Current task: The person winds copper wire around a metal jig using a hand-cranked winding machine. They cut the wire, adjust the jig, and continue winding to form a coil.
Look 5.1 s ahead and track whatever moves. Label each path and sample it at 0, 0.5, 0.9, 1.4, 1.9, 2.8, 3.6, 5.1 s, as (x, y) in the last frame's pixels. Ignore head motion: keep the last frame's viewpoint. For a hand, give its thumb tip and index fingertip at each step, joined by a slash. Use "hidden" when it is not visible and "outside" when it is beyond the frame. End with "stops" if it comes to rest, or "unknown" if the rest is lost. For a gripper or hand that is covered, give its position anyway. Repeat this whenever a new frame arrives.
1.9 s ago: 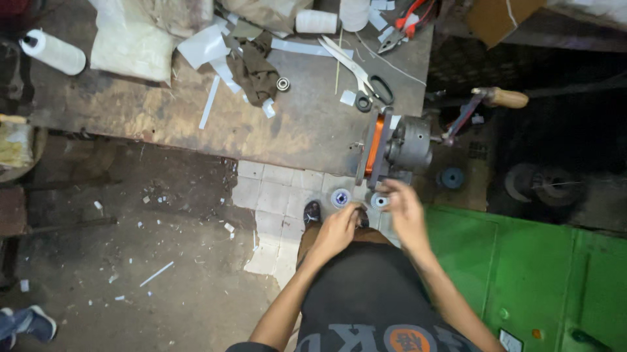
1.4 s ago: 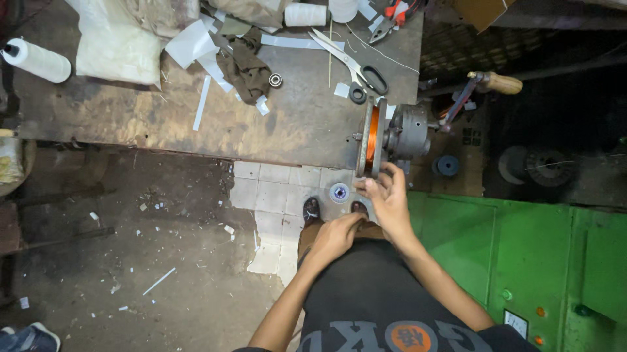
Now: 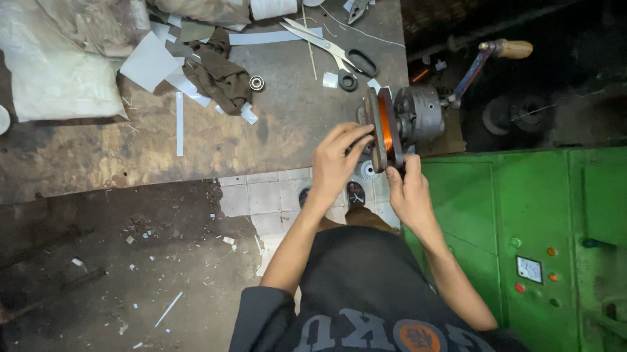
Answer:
left hand: (368, 140)/(367, 126) (364, 161)/(363, 147) (360, 160)/(364, 132) (354, 160)/(352, 144) (351, 161)/(365, 142) (348, 136)/(359, 105) (354, 119)/(355, 108) (358, 121)/(380, 119)
right hand: (390, 169)/(399, 164) (389, 169)/(397, 164) (387, 169)/(397, 164) (393, 170)/(401, 165) (394, 170)/(402, 167) (391, 171)/(400, 169) (389, 168)/(398, 165) (389, 148)/(404, 148)

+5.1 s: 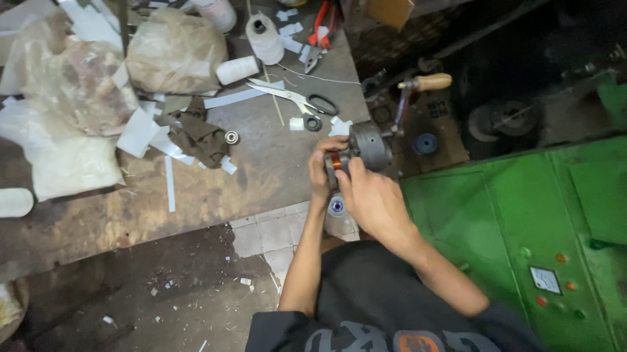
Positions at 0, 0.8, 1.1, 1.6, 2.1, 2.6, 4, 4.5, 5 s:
copper wire coil: (336, 162) (336, 155) (341, 162) (347, 158) (342, 154) (346, 149) (338, 154) stops
brown slotted jig plate: (329, 169) (329, 158) (333, 164) (337, 161) (333, 158) (332, 154) (323, 158) stops
dark jig base plate: (344, 160) (344, 154) (349, 160) (355, 155) (349, 152) (352, 148) (345, 151) stops
small metal nut: hidden hidden hidden hidden (320, 162) (324, 157) (312, 163) (312, 162) (298, 143)
left hand: (317, 153)/(340, 147) (319, 148)/(337, 144) (320, 150)/(340, 146) (323, 153)/(338, 147) (328, 165)/(322, 154) (309, 160)/(324, 161) (304, 181)/(298, 166) (313, 167)/(312, 155) (307, 137)/(299, 132)
right hand: (341, 177)/(356, 175) (432, 91)/(450, 63) outside (349, 192)/(351, 129) (326, 166)/(343, 129) (329, 158)/(348, 129) (323, 161)/(339, 132) stops

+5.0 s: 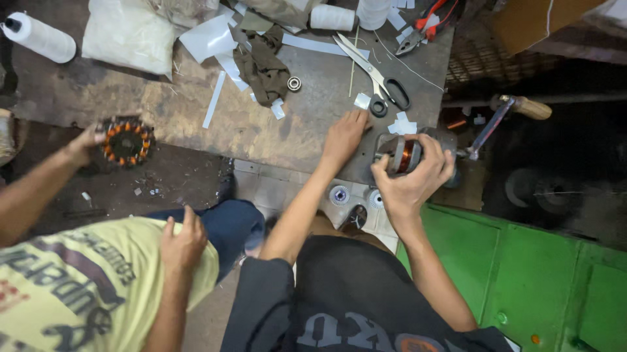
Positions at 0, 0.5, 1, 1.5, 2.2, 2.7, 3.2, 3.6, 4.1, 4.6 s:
copper wire coil: (406, 156) (404, 154) (384, 152) (385, 175) (360, 248) (372, 220) hidden hidden hidden hidden
brown slotted jig plate: (394, 155) (393, 155) (375, 156) (364, 196) (363, 261) (367, 238) (337, 200) (332, 201) (335, 198) (334, 171)
dark jig base plate: (414, 156) (412, 156) (392, 154) (393, 172) (361, 241) hidden hidden hidden hidden hidden
small metal nut: (363, 132) (353, 118) stops
left hand: (371, 123)/(364, 114) (379, 150)/(398, 144) (366, 150)/(393, 146) (351, 203)/(363, 185) (355, 268)/(353, 237) (359, 224)/(353, 202) (283, 155)/(275, 147) (239, 128)/(231, 122) (308, 169)/(301, 159) (336, 168)/(319, 155)
right hand: (385, 157)/(424, 137) (384, 152)/(421, 129) (367, 147)/(400, 123) (365, 184)/(386, 154) (367, 274)/(355, 228) (371, 245)/(367, 236) (336, 192)/(331, 191) (337, 195)/(332, 198) (341, 195)/(337, 199) (377, 241)/(376, 221)

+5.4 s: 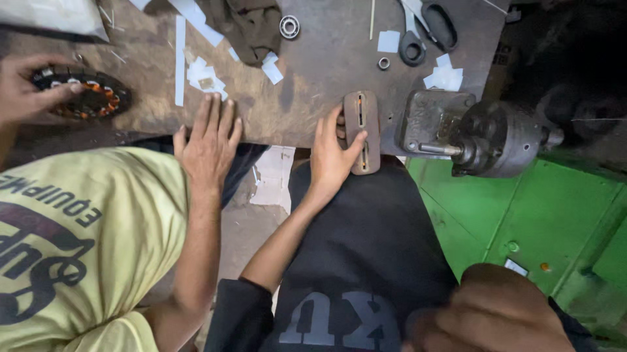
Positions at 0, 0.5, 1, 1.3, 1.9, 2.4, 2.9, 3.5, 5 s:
copper wire coil: hidden hidden (347, 118) (362, 136) (360, 127) (359, 139) (356, 142) (357, 142) (367, 137)
brown slotted jig plate: (362, 133) (360, 141) (367, 136) (403, 55) (414, 61) stops
left hand: (362, 136)/(339, 108) (360, 143)/(339, 115) (342, 135)/(339, 116) (348, 137)/(342, 112) (346, 126)/(342, 101) (346, 133)/(343, 108) (351, 129)/(337, 123) (353, 132)/(343, 124) (354, 124)/(353, 105)
right hand: (400, 318)/(413, 324) (367, 112)/(355, 90) (374, 102)/(367, 89) (429, 25)/outside (433, 142)/(427, 138) (364, 117)/(359, 93) (360, 115)/(356, 105) (362, 121)/(358, 110) (366, 117)/(363, 103)

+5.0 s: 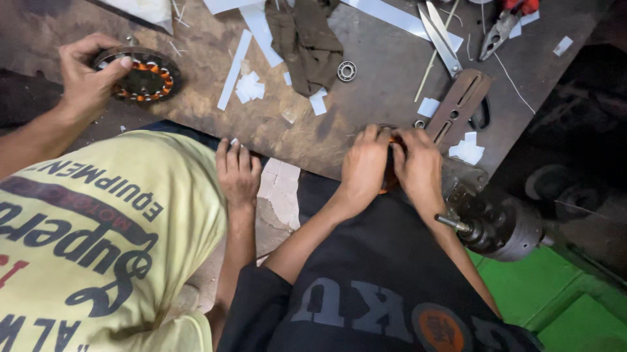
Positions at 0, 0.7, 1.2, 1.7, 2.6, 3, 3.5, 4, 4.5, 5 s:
copper wire coil: (391, 164) (394, 139) (396, 132) (400, 127) (397, 131) (398, 133) (401, 127) (402, 122) (399, 131) (395, 131)
left hand: (381, 148)/(386, 130) (383, 137)/(387, 123) (384, 137)/(390, 116) (383, 139)/(390, 114) (388, 139)/(392, 115) (386, 139)/(390, 116) (388, 137)/(396, 110) (389, 134)/(396, 106) (387, 138)/(394, 113) (382, 141)/(389, 119)
right hand: (396, 146)/(397, 132) (399, 133)/(403, 117) (399, 133)/(403, 117) (401, 131)/(407, 112) (401, 137)/(406, 118) (399, 141)/(404, 120) (402, 136)/(406, 115) (404, 133)/(410, 112) (402, 139)/(407, 116) (400, 140)/(407, 113)

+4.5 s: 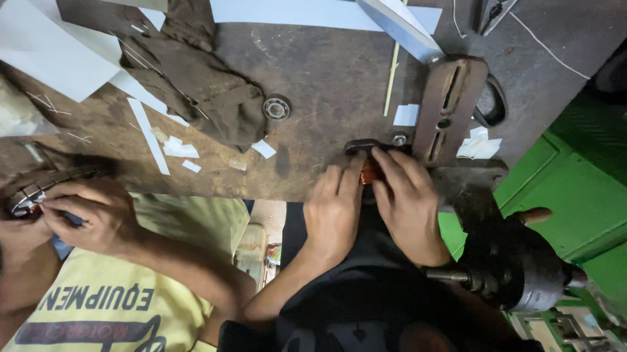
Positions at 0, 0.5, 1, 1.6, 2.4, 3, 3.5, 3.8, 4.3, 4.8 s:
copper wire coil: (369, 172) (366, 171) (368, 174) (371, 179) (371, 190) (371, 190) (364, 193) (363, 194) (358, 181) (360, 177)
brown slotted jig plate: (447, 117) (447, 117) (447, 117) (447, 117) (432, 118) (456, 83) stops
small white paper square: (406, 115) (406, 115) (406, 115) (406, 115) (406, 115) (406, 115) (406, 115) (404, 122) (385, 149) (385, 147)
left hand: (358, 180)/(358, 148) (354, 181)/(355, 150) (353, 183)/(358, 148) (354, 187)/(361, 151) (354, 191)/(362, 150) (350, 188)/(359, 157) (345, 187)/(353, 162) (345, 190)/(355, 165) (345, 184)/(351, 155) (347, 182)/(351, 149)
right hand: (376, 180)/(377, 152) (374, 183)/(375, 151) (374, 184)/(377, 152) (375, 189)/(379, 158) (379, 199)/(380, 159) (413, 155)/(419, 131) (400, 155)/(414, 149) (392, 156)/(409, 129) (387, 166)/(393, 143) (387, 159)/(392, 142)

